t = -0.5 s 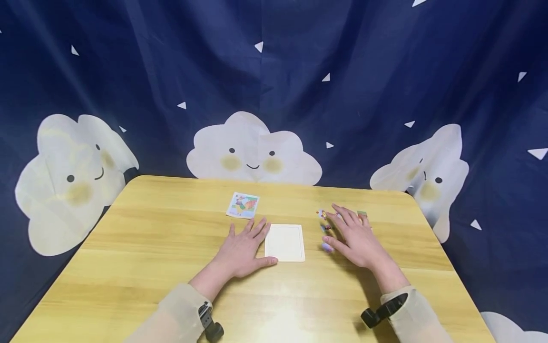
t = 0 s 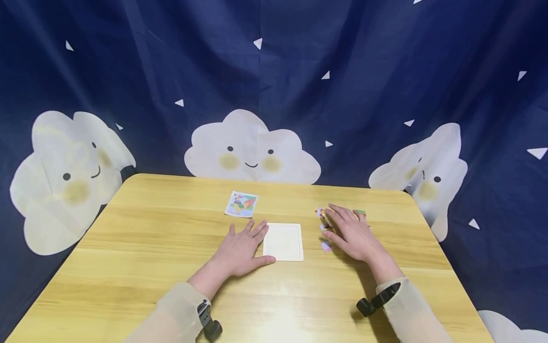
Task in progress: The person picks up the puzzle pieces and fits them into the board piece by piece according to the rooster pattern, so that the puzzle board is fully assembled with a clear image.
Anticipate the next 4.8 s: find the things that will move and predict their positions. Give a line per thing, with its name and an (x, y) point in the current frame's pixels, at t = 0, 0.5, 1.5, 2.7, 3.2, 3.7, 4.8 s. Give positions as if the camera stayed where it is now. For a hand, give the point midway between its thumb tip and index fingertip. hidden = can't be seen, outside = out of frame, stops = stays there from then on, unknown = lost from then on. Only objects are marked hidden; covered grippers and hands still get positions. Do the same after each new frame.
pale blue puzzle piece with red and yellow marks: (319, 212) (319, 212) (320, 213) (321, 213) (314, 213) (304, 218) (279, 228)
right hand: (323, 221) (319, 213) (317, 214) (322, 213) (315, 214) (305, 218) (280, 227)

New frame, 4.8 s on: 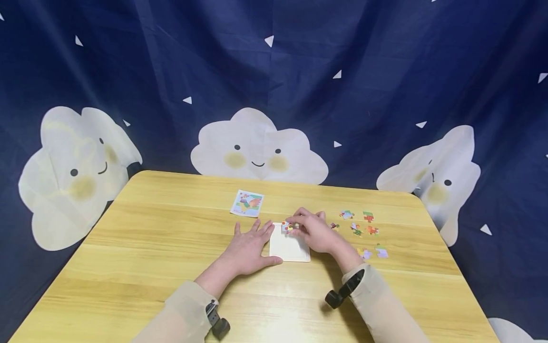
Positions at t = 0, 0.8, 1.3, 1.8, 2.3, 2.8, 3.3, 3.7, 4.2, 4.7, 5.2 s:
right hand: (286, 228) (277, 232) (278, 232) (276, 232) (277, 231) (279, 229) (314, 222) (332, 218) (344, 215) stops

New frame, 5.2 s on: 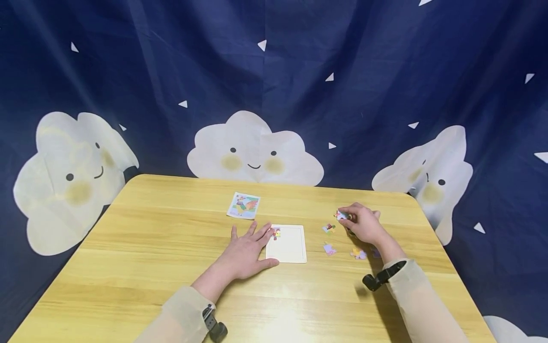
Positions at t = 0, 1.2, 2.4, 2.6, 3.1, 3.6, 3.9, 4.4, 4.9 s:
blue and teal puzzle piece: (341, 216) (326, 218) (290, 231) (288, 231) stops
right hand: (339, 216) (322, 217) (287, 231) (284, 231) stops

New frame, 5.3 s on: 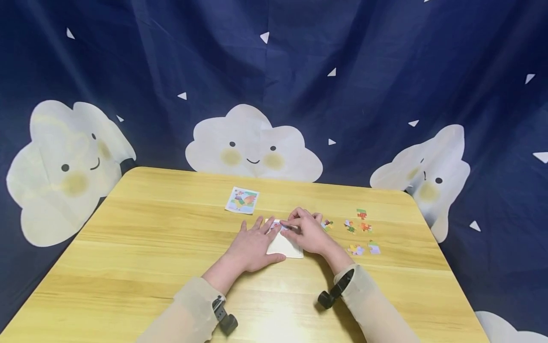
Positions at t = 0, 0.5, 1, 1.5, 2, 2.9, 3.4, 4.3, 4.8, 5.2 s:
right hand: (279, 228) (282, 229) (282, 230) (282, 229) (294, 230) (332, 220) (351, 216) (358, 213) (360, 214) (364, 214)

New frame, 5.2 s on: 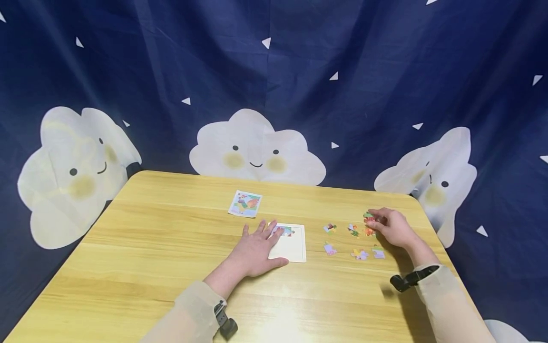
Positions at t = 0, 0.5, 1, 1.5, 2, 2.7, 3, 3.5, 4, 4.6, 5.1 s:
green and red puzzle piece: (368, 217) (369, 219) (368, 217) (368, 219) (365, 220) (341, 222) (331, 223) (317, 228) (305, 231) (298, 232) (295, 232)
right hand: (367, 217) (368, 220) (368, 219) (368, 220) (367, 221) (340, 221) (331, 224) (316, 229) (304, 230) (296, 232) (295, 233)

